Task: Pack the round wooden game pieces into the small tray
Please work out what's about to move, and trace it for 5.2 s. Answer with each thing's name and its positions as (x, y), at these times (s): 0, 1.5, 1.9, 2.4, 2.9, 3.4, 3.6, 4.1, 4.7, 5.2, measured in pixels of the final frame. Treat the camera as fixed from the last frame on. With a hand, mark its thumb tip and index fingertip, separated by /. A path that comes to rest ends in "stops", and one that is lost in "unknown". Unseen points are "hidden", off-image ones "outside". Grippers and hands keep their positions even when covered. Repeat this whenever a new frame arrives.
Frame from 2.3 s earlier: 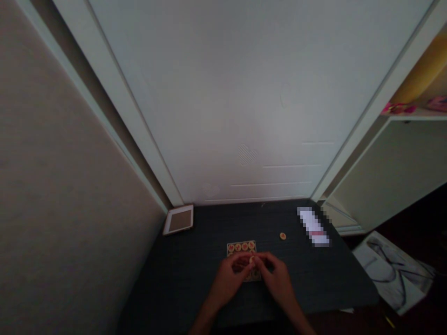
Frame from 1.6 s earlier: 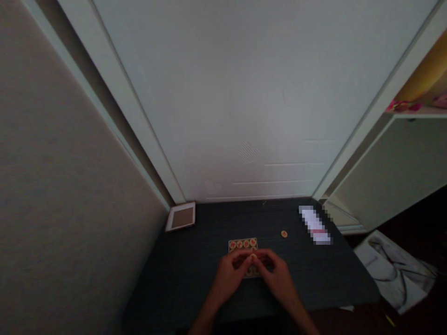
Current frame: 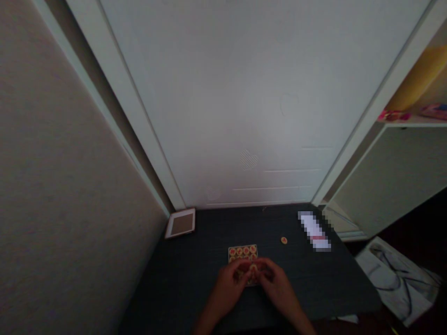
round wooden game piece: (254, 269) (248, 279) hidden hidden hidden hidden hidden hidden hidden hidden
round wooden game piece: (284, 240) (284, 240) (284, 240) (284, 240) (277, 246) (276, 254) (271, 259) (256, 264) (259, 267) (259, 267)
left hand: (252, 272)/(255, 266) (243, 281)/(249, 280) (250, 278)/(253, 277) (246, 275)/(250, 275) (247, 277)/(252, 270) (245, 279)/(251, 270) (246, 273)/(251, 268) (257, 265)/(257, 260) (257, 265)/(261, 260) (260, 269)/(262, 260)
right hand: (256, 271)/(252, 265) (251, 276)/(250, 280) (269, 268)/(266, 268) (283, 243)/(284, 238) (279, 250)/(277, 242) (277, 258)/(276, 251) (273, 261)/(270, 257) (259, 271)/(252, 260) (261, 271)/(257, 261) (261, 268)/(258, 262)

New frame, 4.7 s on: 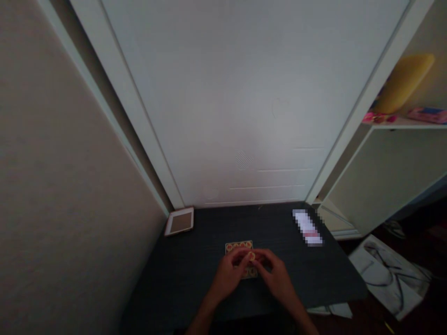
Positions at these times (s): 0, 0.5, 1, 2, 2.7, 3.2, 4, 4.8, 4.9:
round wooden game piece: (251, 256) (251, 256) (261, 252) (257, 256) (251, 262) stops
left hand: (251, 255)/(255, 252) (253, 259)/(255, 252) (235, 258)/(237, 252) (231, 279)/(229, 258) (231, 277)/(229, 258) (231, 277)/(229, 257) (231, 277)/(229, 257) (238, 272)/(244, 262) (239, 273)/(244, 262)
right hand: (254, 261)/(251, 253) (254, 258)/(252, 254) (264, 252)/(261, 246) (258, 257)/(255, 254) (253, 266)/(249, 265) (253, 267)/(250, 266) (252, 268)/(249, 268) (254, 270)/(250, 261) (253, 270)/(250, 261)

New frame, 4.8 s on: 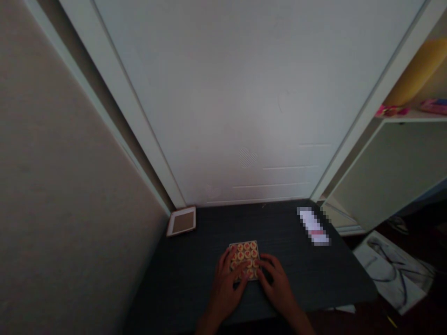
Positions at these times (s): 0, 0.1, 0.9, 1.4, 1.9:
left hand: (244, 274)/(249, 263) (245, 275)/(249, 263) (234, 269)/(235, 253) (240, 273)/(243, 252) (208, 238)/(206, 229)
right hand: (260, 272)/(256, 263) (260, 272)/(256, 263) (255, 274)/(251, 258) (253, 267)/(246, 251) (266, 268)/(263, 253)

